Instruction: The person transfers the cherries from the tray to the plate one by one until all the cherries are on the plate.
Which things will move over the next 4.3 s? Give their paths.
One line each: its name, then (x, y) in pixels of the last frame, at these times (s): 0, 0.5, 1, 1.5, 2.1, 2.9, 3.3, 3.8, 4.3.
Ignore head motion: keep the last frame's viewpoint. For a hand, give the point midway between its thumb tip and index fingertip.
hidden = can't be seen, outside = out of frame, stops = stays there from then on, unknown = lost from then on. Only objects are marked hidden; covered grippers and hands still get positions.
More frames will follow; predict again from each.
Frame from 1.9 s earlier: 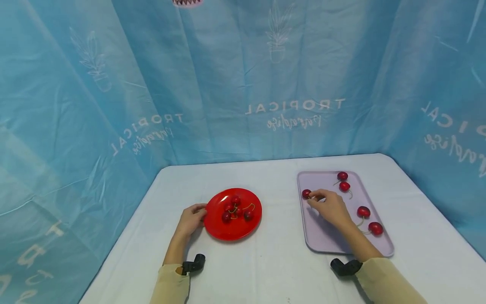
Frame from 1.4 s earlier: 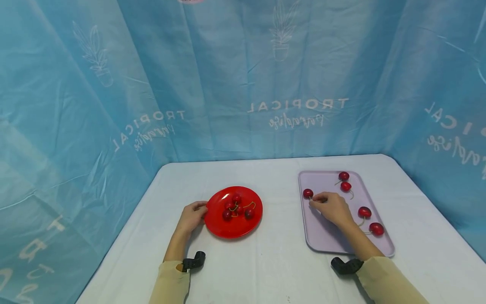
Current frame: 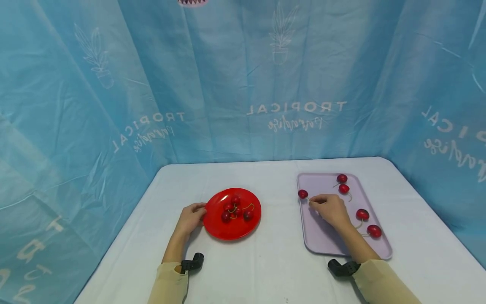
dark red cherry: (302, 194) (295, 194) (281, 197) (270, 199) (260, 205) (244, 216) (239, 222) stops
right hand: (312, 202) (305, 202) (291, 204) (281, 206) (270, 210) (254, 220) (250, 223) (248, 223) (261, 219)

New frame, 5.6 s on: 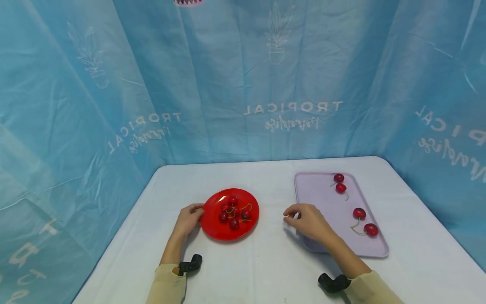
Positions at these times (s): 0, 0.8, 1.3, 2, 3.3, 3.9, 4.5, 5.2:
right hand: (286, 219) (313, 215) (327, 216) (342, 219) (357, 232) (356, 231) (357, 220) (357, 214)

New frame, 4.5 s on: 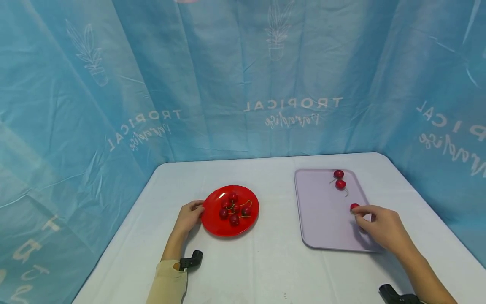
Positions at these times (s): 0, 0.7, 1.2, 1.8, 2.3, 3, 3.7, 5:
pair of red cherries: (358, 212) (354, 216) (354, 215) (360, 215) (364, 212) (350, 216) (338, 220) (313, 218)
right hand: (356, 217) (356, 210) (355, 212) (360, 214) (362, 215) (357, 211) (344, 211) (318, 208)

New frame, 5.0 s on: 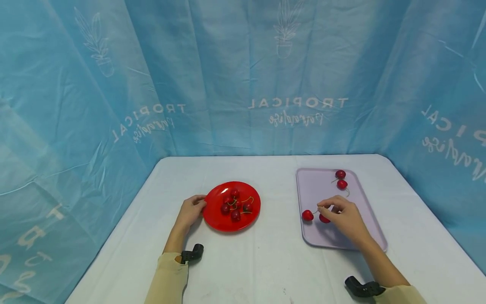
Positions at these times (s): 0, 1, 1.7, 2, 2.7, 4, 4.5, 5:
pair of red cherries: (316, 216) (297, 209) (280, 206) (273, 202) (258, 190) (247, 199) stops
right hand: (321, 207) (302, 199) (283, 196) (276, 192) (263, 180) (253, 188) (262, 189) (273, 188)

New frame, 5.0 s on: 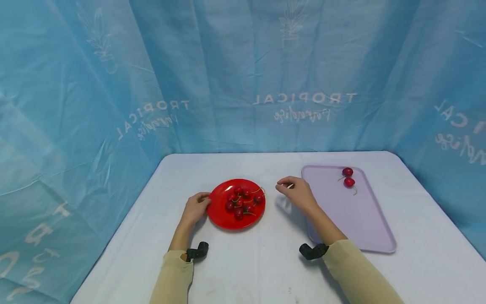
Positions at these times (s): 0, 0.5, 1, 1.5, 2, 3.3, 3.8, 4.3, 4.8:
right hand: (278, 186) (290, 184) (304, 185) (318, 181) (332, 183) (360, 186) stops

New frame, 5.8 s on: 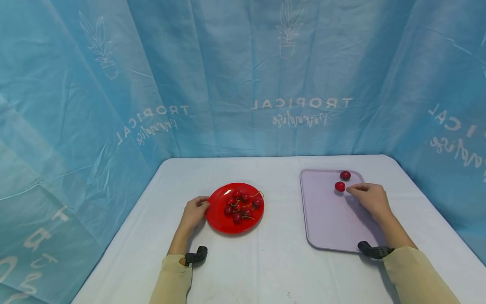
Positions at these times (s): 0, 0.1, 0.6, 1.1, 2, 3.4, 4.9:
bright red cherry: (339, 187) (338, 186) (325, 187) (315, 190) (287, 196) (251, 200) (246, 203)
right hand: (351, 189) (349, 188) (336, 188) (325, 192) (295, 198) (258, 199) (276, 197)

